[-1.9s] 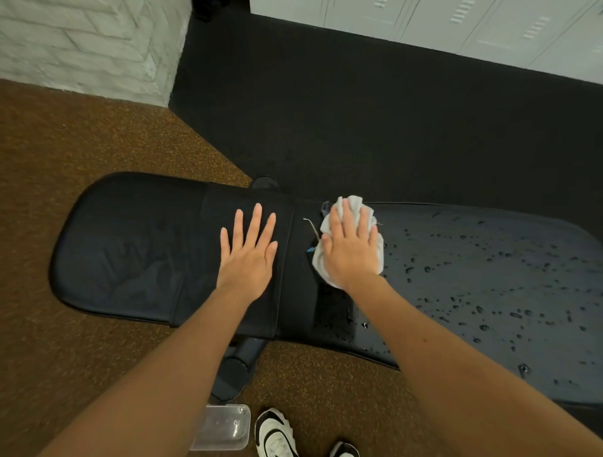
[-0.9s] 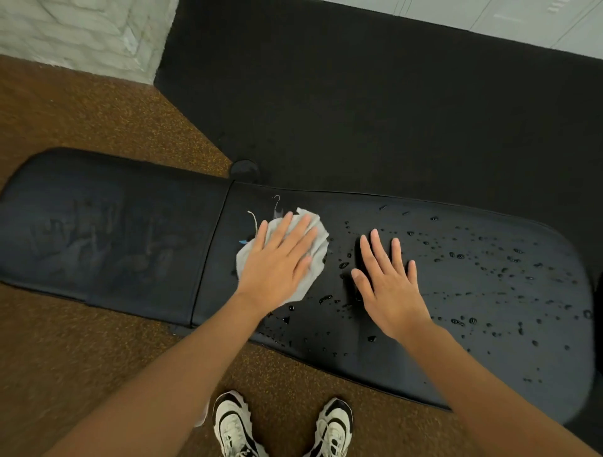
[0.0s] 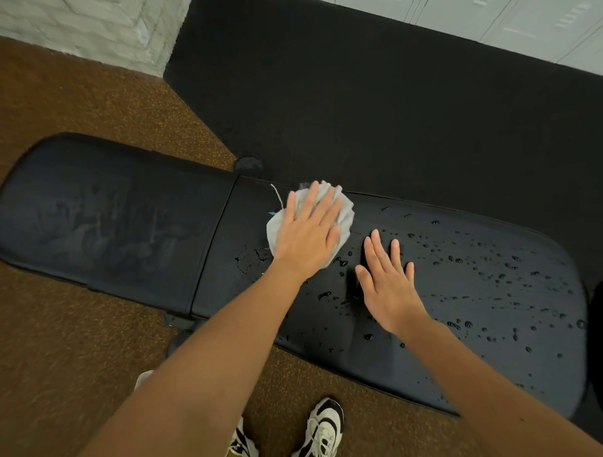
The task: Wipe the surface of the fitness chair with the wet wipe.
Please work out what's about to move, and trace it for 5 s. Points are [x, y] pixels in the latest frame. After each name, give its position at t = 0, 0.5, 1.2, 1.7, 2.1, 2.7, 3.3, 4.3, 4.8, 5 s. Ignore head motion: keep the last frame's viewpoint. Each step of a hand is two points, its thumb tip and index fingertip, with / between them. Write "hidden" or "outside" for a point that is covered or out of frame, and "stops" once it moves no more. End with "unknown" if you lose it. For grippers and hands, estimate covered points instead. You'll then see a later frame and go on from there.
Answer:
white wet wipe cloth: [310, 225] [289, 260] [271, 293] [268, 291] [290, 297] [299, 312] [305, 314] [321, 304] [321, 324] [284, 314]
left hand: [332, 230]/[334, 203] [311, 263]/[317, 234] [290, 289]/[299, 258] [292, 299]/[303, 268] [317, 307]/[317, 270] [325, 321]/[324, 285] [331, 325]/[329, 286] [346, 309]/[337, 273] [346, 334]/[343, 296] [301, 313]/[299, 276]
right hand: [360, 264]/[367, 235] [361, 264]/[366, 236] [360, 264]/[367, 236] [361, 265]/[366, 237] [361, 267]/[367, 237] [381, 321]/[396, 284] [387, 315]/[395, 284] [393, 315]/[394, 285] stops

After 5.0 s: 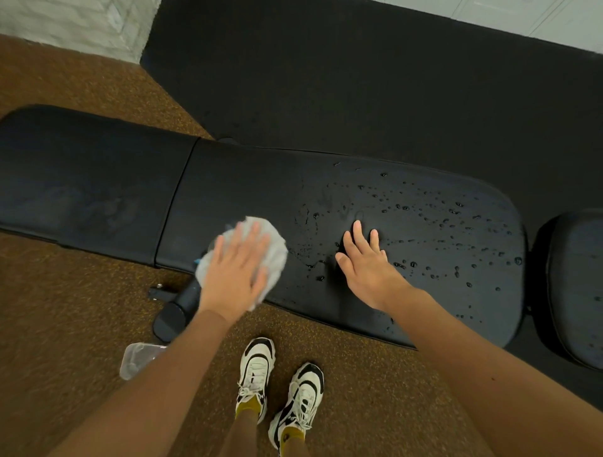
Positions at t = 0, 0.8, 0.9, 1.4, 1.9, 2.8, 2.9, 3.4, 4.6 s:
white wet wipe cloth: [242, 261] [249, 193] [270, 186] [250, 210] [257, 223] [283, 266] [275, 268] [273, 197] [312, 196]
left hand: [257, 259]/[256, 227] [272, 193]/[269, 169] [289, 186]/[285, 163] [271, 212]/[273, 186] [280, 225]/[276, 197] [304, 270]/[300, 238] [295, 272]/[295, 241] [293, 193]/[283, 167] [330, 200]/[335, 179]

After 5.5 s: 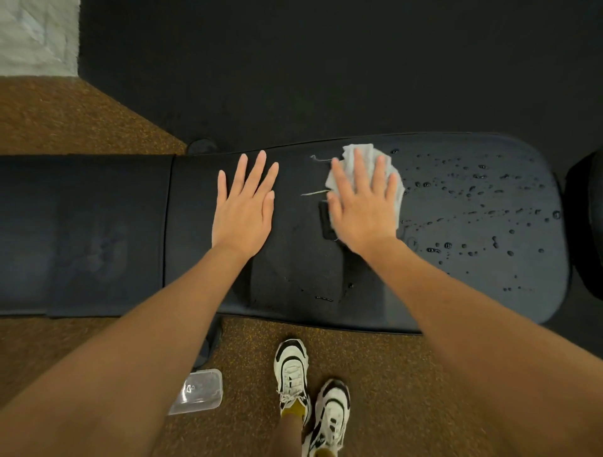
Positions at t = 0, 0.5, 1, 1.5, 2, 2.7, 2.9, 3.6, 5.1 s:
white wet wipe cloth: [365, 190] [362, 174] [366, 199] [350, 243] [315, 269] [375, 286] [346, 290] [402, 276] [381, 192]
left hand: [266, 191]/[269, 161] [266, 191]/[269, 160] [267, 190]/[271, 158] [269, 190]/[275, 157] [268, 192]/[277, 159] [282, 202]/[287, 170] [310, 214]/[322, 185] [322, 211]/[333, 182] [326, 199]/[319, 166]
right hand: [333, 191]/[341, 157] [338, 171]/[346, 140] [333, 198]/[345, 165] [321, 242]/[334, 207] [283, 267]/[291, 232] [341, 273]/[358, 245] [312, 284]/[322, 251] [374, 273]/[378, 241] [350, 189]/[348, 157]

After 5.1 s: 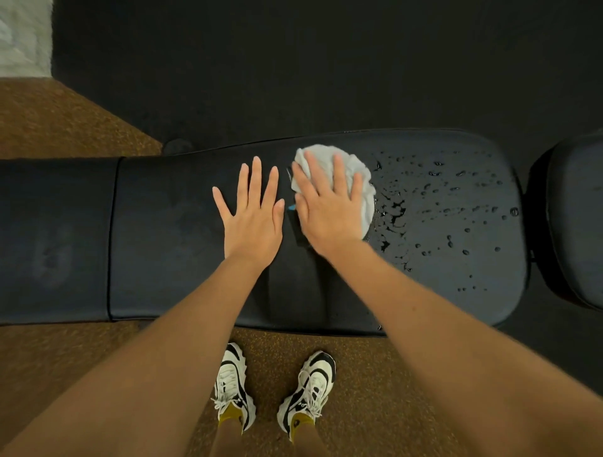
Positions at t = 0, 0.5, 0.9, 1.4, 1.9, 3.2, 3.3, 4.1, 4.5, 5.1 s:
white wet wipe cloth: [334, 192] [321, 161] [376, 157] [382, 161] [395, 169] [384, 243] [371, 245] [398, 272] [408, 279] [421, 292]
left hand: [276, 200]/[269, 166] [277, 199]/[268, 166] [277, 199]/[268, 166] [275, 199]/[268, 165] [276, 200]/[267, 165] [284, 214]/[270, 180] [284, 213]/[270, 180] [293, 228]/[276, 194] [293, 227]/[276, 193] [299, 248]/[283, 211]
right hand: [302, 189]/[299, 157] [291, 149]/[290, 125] [351, 141]/[353, 123] [357, 154]/[364, 128] [370, 162]/[381, 131] [347, 235]/[367, 202] [335, 239]/[350, 204] [366, 262]/[383, 231] [375, 273]/[386, 240] [393, 285]/[402, 250]

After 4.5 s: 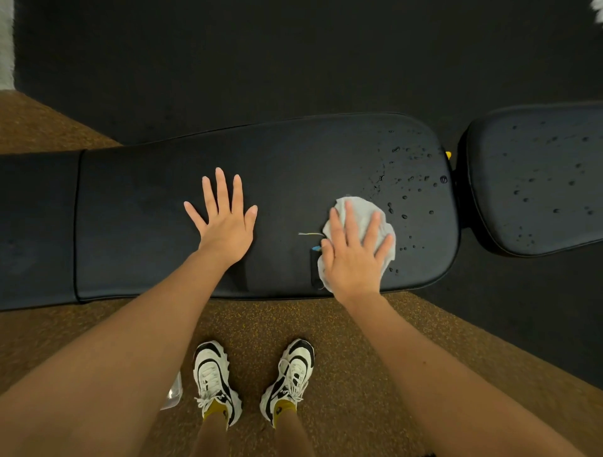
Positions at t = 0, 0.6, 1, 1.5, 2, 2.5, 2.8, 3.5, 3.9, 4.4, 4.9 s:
white wet wipe cloth: [356, 243] [367, 253] [354, 261] [347, 245] [344, 239] [332, 249] [372, 245] [373, 246] [364, 202] [366, 164] [362, 146]
left hand: [251, 204]/[234, 175] [257, 222]/[240, 190] [260, 222]/[242, 191] [260, 220]/[241, 190] [366, 234]/[335, 211] [354, 250]/[333, 223] [399, 255]/[383, 224] [393, 250]/[375, 220] [384, 207]/[367, 181] [388, 172]/[377, 146] [385, 154]/[373, 127]
right hand: [327, 240]/[336, 212] [342, 248]/[350, 219] [328, 259]/[328, 228] [331, 237]/[332, 204] [413, 238]/[421, 207] [418, 236]/[418, 209] [429, 228]/[424, 201] [434, 222]/[437, 190] [426, 227]/[425, 204] [416, 242]/[432, 211] [417, 241]/[433, 210]

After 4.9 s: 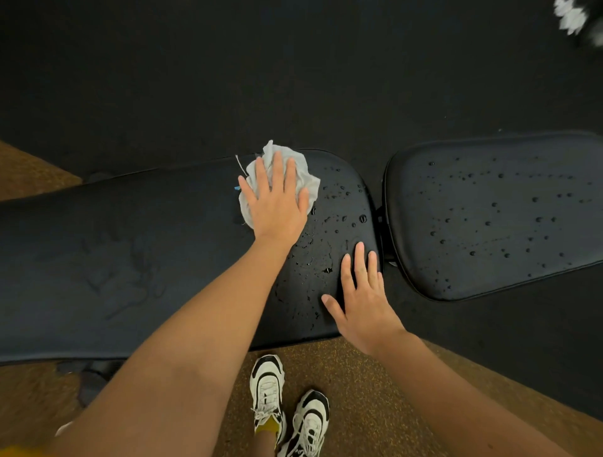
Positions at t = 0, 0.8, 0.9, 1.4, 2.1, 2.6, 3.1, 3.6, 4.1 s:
white wet wipe cloth: [278, 186] [295, 194] [289, 187] [317, 195] [328, 183] [313, 192] [286, 191] [274, 222] [277, 249]
left hand: [301, 193]/[289, 164] [312, 209]/[318, 182] [307, 201]/[310, 173] [332, 204]/[347, 189] [348, 189]/[356, 180] [331, 205]/[342, 188] [300, 200]/[312, 184] [292, 232]/[302, 211] [299, 261]/[303, 236]
right hand: [326, 290]/[349, 252] [328, 291]/[348, 252] [328, 291]/[349, 251] [330, 292]/[348, 252] [332, 290]/[347, 253] [332, 291]/[347, 253] [336, 287]/[347, 252] [351, 285]/[364, 253] [360, 289]/[366, 253]

